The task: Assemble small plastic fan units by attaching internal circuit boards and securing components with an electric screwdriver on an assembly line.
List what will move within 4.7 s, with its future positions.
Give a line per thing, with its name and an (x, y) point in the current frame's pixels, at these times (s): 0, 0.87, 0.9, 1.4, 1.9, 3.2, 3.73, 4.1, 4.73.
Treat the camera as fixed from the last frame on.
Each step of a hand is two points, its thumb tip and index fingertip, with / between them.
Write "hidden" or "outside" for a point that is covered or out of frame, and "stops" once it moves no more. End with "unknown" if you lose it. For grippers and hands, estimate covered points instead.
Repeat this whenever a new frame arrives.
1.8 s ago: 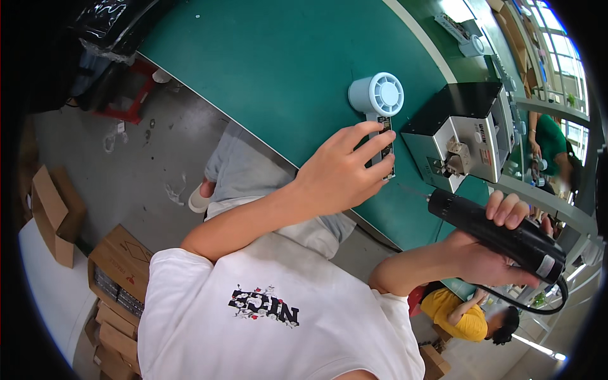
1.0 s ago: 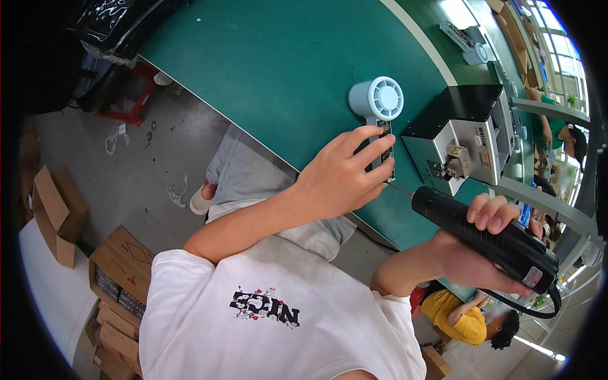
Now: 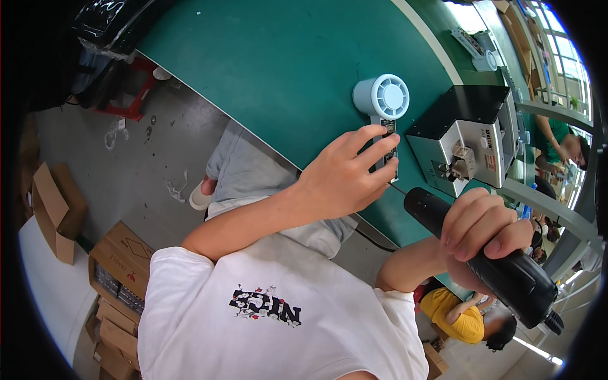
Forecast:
black electric screwdriver: (483, 253) (482, 252) (481, 252) (479, 254) (537, 276) (541, 288) (546, 284) (540, 280) (550, 272)
light blue handheld fan: (384, 114) (381, 114) (381, 114) (386, 114) (414, 123) (501, 45) stops
light blue handheld fan: (478, 53) (478, 53) (478, 53) (478, 53) (478, 53) (504, 90) (514, 104) (465, 164) (435, 164)
right hand: (501, 295)/(492, 253) (505, 306)/(502, 248) (503, 308)/(500, 250) (496, 298)/(496, 243) (548, 335)/(567, 299) (539, 323)/(550, 294) (551, 314)/(559, 290) (548, 327)/(565, 289) (552, 306)/(571, 264)

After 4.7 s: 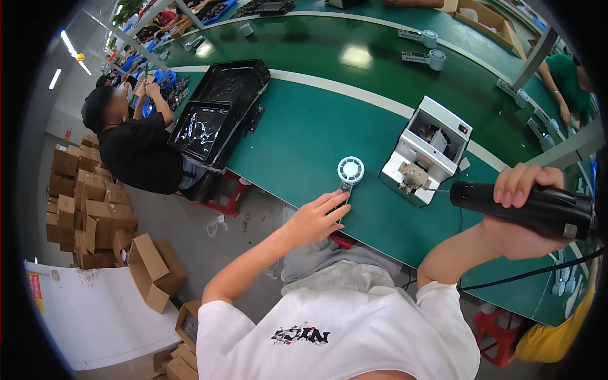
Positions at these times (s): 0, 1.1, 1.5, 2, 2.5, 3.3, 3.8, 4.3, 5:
black electric screwdriver: (523, 206) (467, 176) (448, 167) (385, 168) (377, 162) (390, 170) (466, 160) (402, 236) (389, 234)
left hand: (339, 227)/(347, 208) (360, 226)/(364, 207) (361, 225)/(364, 206) (361, 226)/(363, 207) (363, 227)/(364, 207) (358, 226)/(363, 208) (367, 224)/(366, 210) stops
right hand: (575, 248)/(546, 173) (516, 198)/(483, 135) (491, 168)/(452, 146) (428, 183)/(394, 140) (413, 169)/(385, 136) (446, 198)/(394, 142) (524, 154)/(473, 127) (437, 297)/(419, 215) unknown

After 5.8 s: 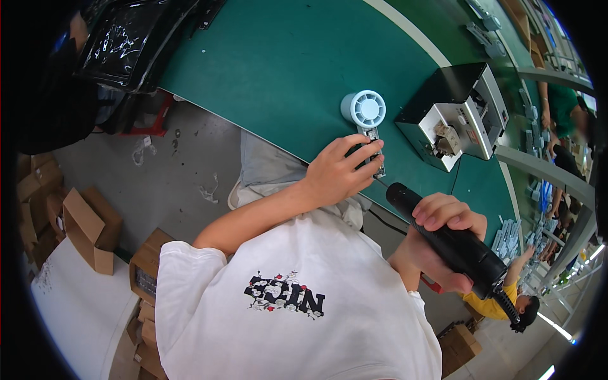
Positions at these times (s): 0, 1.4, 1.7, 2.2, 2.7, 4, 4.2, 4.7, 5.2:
black electric screwdriver: (445, 237) (473, 233) (469, 224) (468, 218) (463, 221) (490, 185) (474, 167) (463, 159) (450, 171)
right hand: (456, 308)/(459, 221) (502, 291)/(497, 219) (501, 283)/(492, 209) (502, 274)/(489, 198) (487, 279)/(473, 206) (539, 259)/(517, 158) (531, 232)/(489, 133) (516, 224)/(471, 122) (476, 251)/(444, 136)

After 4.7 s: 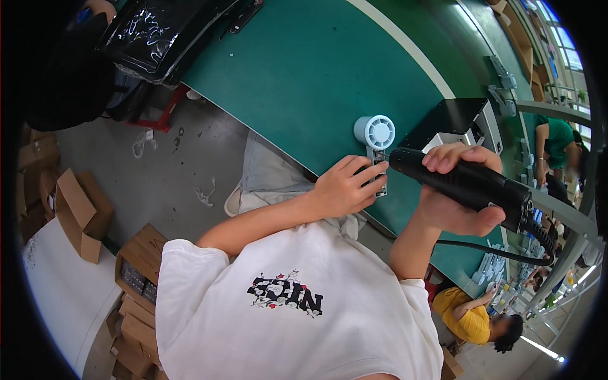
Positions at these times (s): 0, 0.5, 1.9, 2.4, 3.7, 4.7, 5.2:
black electric screwdriver: (461, 182) (450, 191) (413, 249) (414, 248) (414, 249) (420, 250) (413, 249)
light blue handheld fan: (376, 145) (376, 145) (436, 47) (469, 44) hidden (478, 59) (478, 59)
left hand: (371, 194)/(383, 179) (371, 194)/(382, 180) (397, 47)/(395, 43) (451, 30)/(457, 34) outside (274, 87)/(279, 95) (280, 86)/(282, 82)
right hand: (502, 236)/(470, 152) (469, 257)/(446, 162) (419, 231)/(410, 237) (424, 229)/(412, 239) (428, 231)/(414, 230) (444, 230)/(424, 227) (429, 230)/(413, 233)

